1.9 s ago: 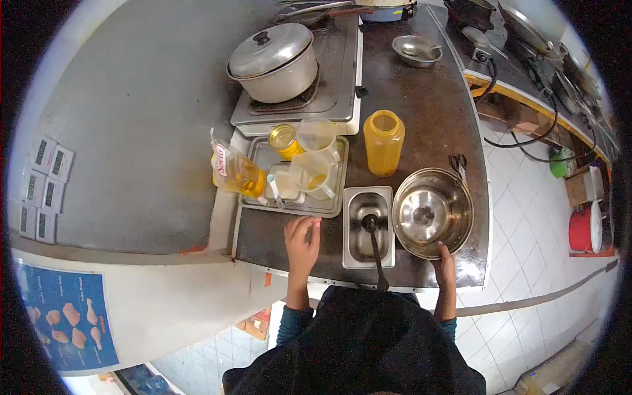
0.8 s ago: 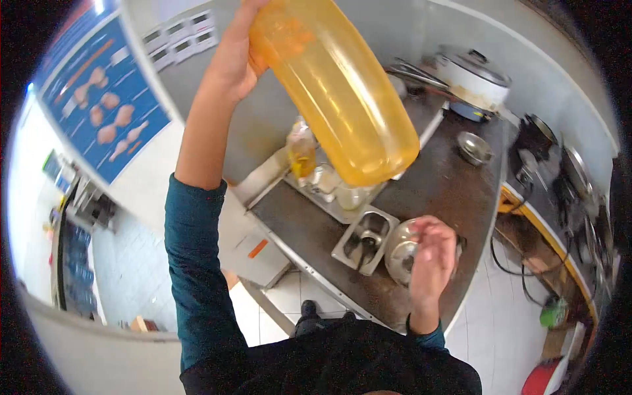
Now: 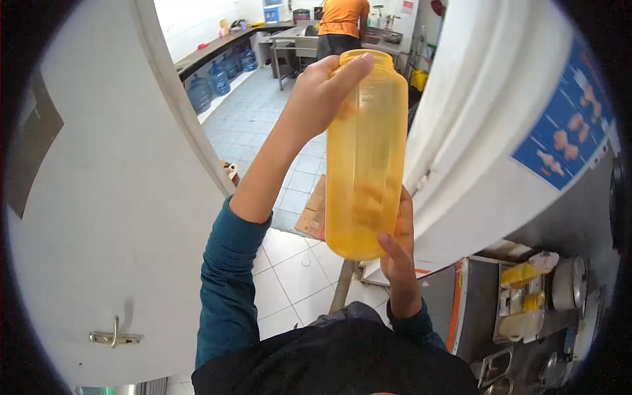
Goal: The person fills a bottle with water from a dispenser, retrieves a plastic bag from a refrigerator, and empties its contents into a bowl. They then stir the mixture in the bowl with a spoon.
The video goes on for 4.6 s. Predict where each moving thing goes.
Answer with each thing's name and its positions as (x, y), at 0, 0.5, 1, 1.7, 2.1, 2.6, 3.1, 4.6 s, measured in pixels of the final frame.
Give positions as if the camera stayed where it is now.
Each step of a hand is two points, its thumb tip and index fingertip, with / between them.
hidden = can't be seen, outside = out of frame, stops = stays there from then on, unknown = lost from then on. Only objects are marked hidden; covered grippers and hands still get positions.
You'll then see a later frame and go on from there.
yellow translucent plastic bottle: (365, 158) (312, 91) (281, 62) (249, 42) (230, 52) (240, 46) (239, 39) (266, 19)
left hand: (362, 61)/(360, 74) (309, 53)/(298, 54) (279, 63)/(269, 59) (247, 43)/(244, 42) (230, 51)/(225, 53) (238, 46)/(235, 45) (238, 39)/(236, 38) (265, 20)/(264, 20)
right hand: (376, 232)/(393, 178) (314, 106)/(321, 97) (285, 59)/(289, 61) (252, 38)/(255, 40) (234, 47)/(236, 47) (238, 44)/(243, 45) (239, 37)/(242, 38) (266, 19)/(268, 19)

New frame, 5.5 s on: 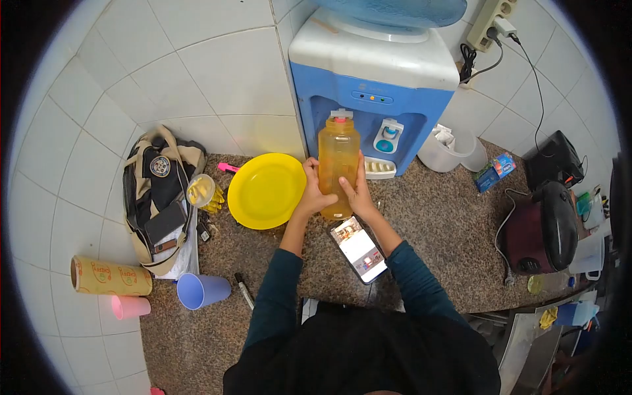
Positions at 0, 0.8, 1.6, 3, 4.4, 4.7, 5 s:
right hand: (339, 178)/(361, 151) (338, 179)/(361, 150) (331, 153)/(350, 133) stops

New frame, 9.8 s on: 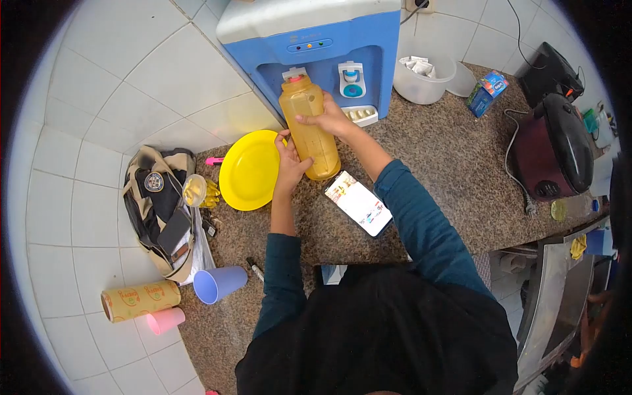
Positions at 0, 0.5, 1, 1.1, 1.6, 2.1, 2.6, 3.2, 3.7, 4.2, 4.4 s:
left hand: (314, 158)/(288, 130) (314, 158)/(289, 130) (314, 158)/(288, 130) (313, 158)/(288, 130) (313, 158)/(288, 130) (313, 158)/(289, 131) (312, 159)/(289, 131) (312, 159)/(289, 131) (312, 159)/(289, 131) (309, 154)/(288, 122) (311, 130)/(281, 105)

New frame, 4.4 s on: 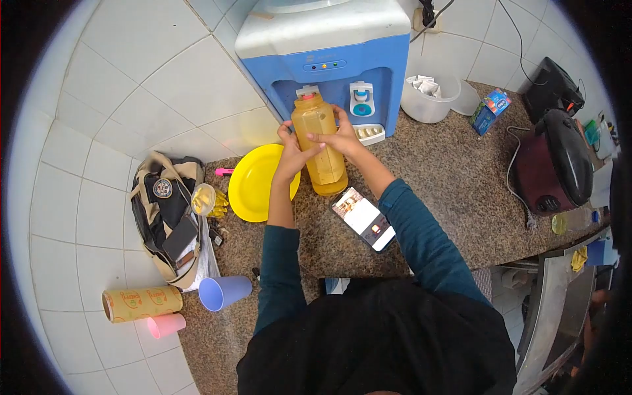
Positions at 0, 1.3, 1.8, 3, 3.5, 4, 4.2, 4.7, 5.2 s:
yellow translucent plastic bottle: (320, 144) (320, 154) (319, 154) (296, 172) (393, 186) hidden hidden hidden hidden
left hand: (321, 147)/(293, 121) (320, 149)/(308, 123) (318, 147)/(310, 129) (307, 188)/(273, 152) (413, 218)/(380, 120) unknown
right hand: (307, 137)/(332, 106) (306, 138)/(315, 125) (306, 136)/(318, 125) (290, 188)/(299, 139) (390, 232)/(420, 128) unknown

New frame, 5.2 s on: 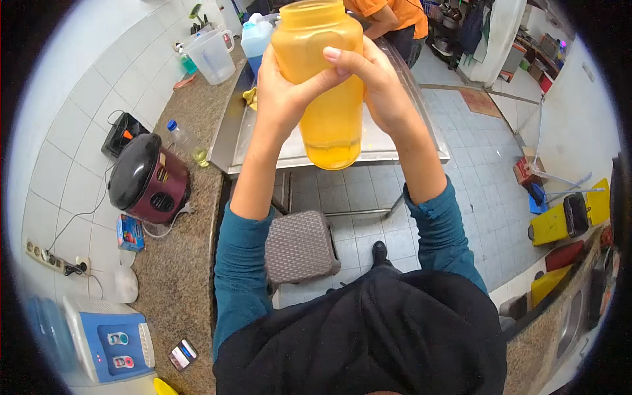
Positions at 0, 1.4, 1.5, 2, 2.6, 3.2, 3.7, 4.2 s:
yellow translucent plastic bottle: (324, 84) (313, 102) (313, 101) (319, 72) (408, 16) (535, 75) (550, 94) (550, 89)
left hand: (344, 69)/(321, 40) (328, 83)/(318, 93) (328, 83)/(317, 93) (327, 57)/(314, 54) (418, 18)/(405, 2) (542, 77)/(540, 65) (554, 96)/(550, 85) (551, 92)/(547, 81)
right hand: (331, 50)/(320, 36) (327, 97)/(322, 103) (326, 95)/(322, 102) (331, 74)/(330, 71) (418, 34)/(427, 24) (539, 86)/(550, 83) (549, 100)/(557, 95) (548, 92)/(554, 91)

